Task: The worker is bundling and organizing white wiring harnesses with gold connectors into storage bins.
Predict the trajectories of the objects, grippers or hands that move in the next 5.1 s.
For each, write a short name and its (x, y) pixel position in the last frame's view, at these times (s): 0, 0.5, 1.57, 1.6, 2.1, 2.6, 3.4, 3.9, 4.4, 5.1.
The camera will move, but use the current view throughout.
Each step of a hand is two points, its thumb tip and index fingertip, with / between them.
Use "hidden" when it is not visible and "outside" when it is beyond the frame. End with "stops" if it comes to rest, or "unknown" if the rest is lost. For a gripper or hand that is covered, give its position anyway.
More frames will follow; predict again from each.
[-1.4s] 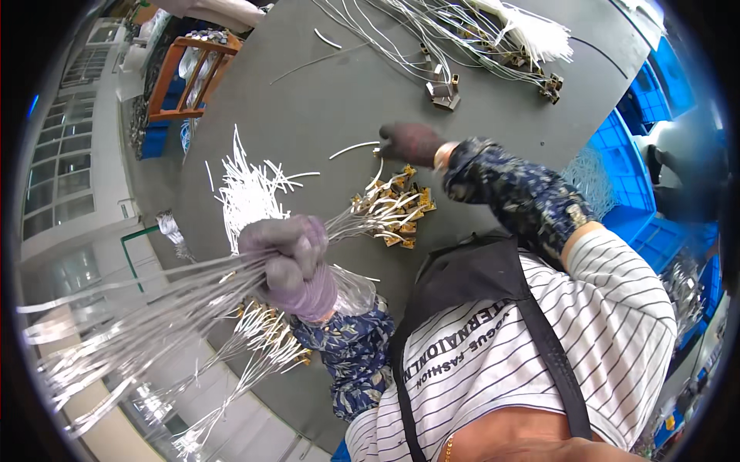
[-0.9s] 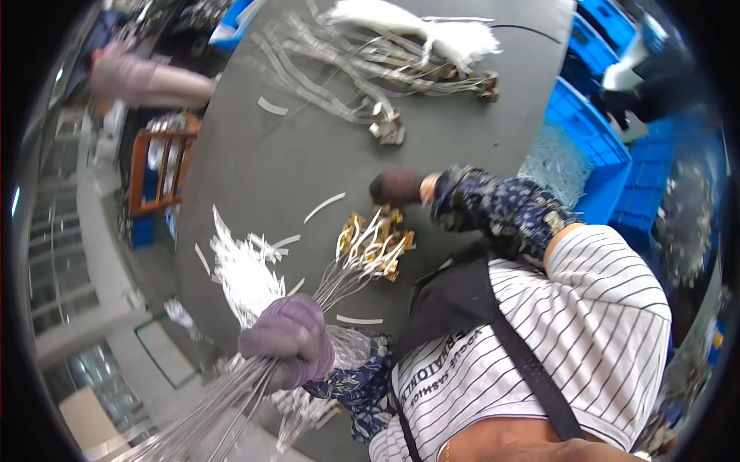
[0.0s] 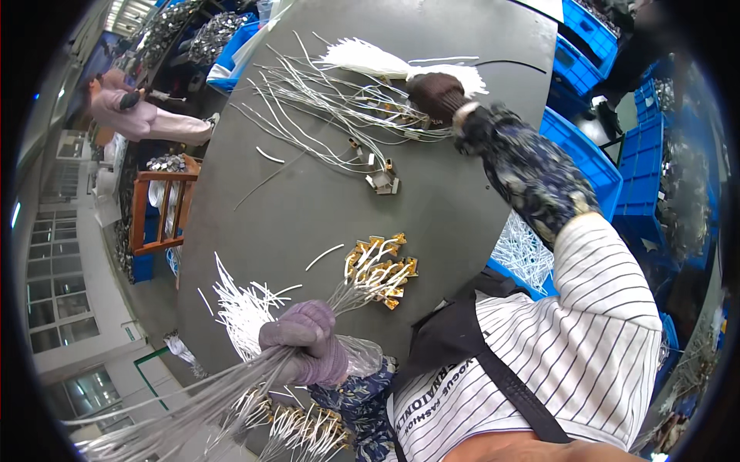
wire harness bundle with gold connectors: (294, 343) (289, 303) (336, 252) (332, 265) (316, 275) (315, 292) (300, 294) (318, 311) (317, 277) (303, 245)
thin white tie strip: hidden (298, 256) (314, 317) (311, 314) (316, 303) (327, 283) (300, 289) (318, 278) (331, 248) (315, 236)
left hand: (286, 384)/(306, 340) (303, 336)/(293, 264) (325, 320)/(356, 296) (314, 328)/(345, 299) (294, 306)/(292, 298) (337, 342)/(316, 331) (269, 330)/(264, 341) (259, 362)/(268, 350) (330, 337)/(309, 335) (293, 308)/(282, 303)
right hand: (414, 96)/(409, 92) (343, 266)/(341, 255) (312, 341)/(280, 316) (311, 329)/(282, 308) (336, 335)/(313, 342) (336, 343)/(323, 338) (352, 281)/(344, 278) (335, 327)/(303, 312) (319, 316)/(312, 312) (335, 272)/(311, 274)

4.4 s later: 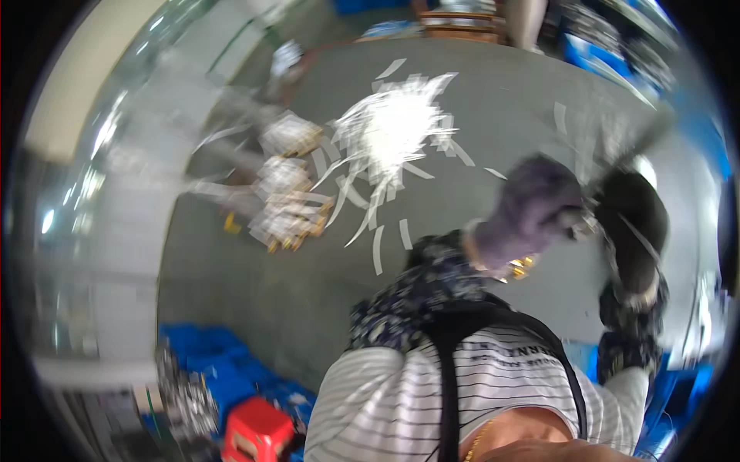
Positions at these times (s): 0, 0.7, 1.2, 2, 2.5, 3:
wire harness bundle with gold connectors: (590, 196) (608, 182) (570, 190) (255, 58) stops
thin white tie strip: (592, 202) (599, 187) (566, 186) (254, 42) stops
left hand: (581, 220)/(573, 199) (599, 184)/(601, 173) (551, 190)/(554, 190) (239, 51)/(250, 52) (297, 118)/(290, 114) (319, 131)/(316, 127)
right hand: (605, 209)/(609, 203) (618, 216)/(623, 199) (520, 240)/(532, 217) (485, 250)/(487, 251) (481, 253)/(482, 256) (481, 254)/(482, 258)

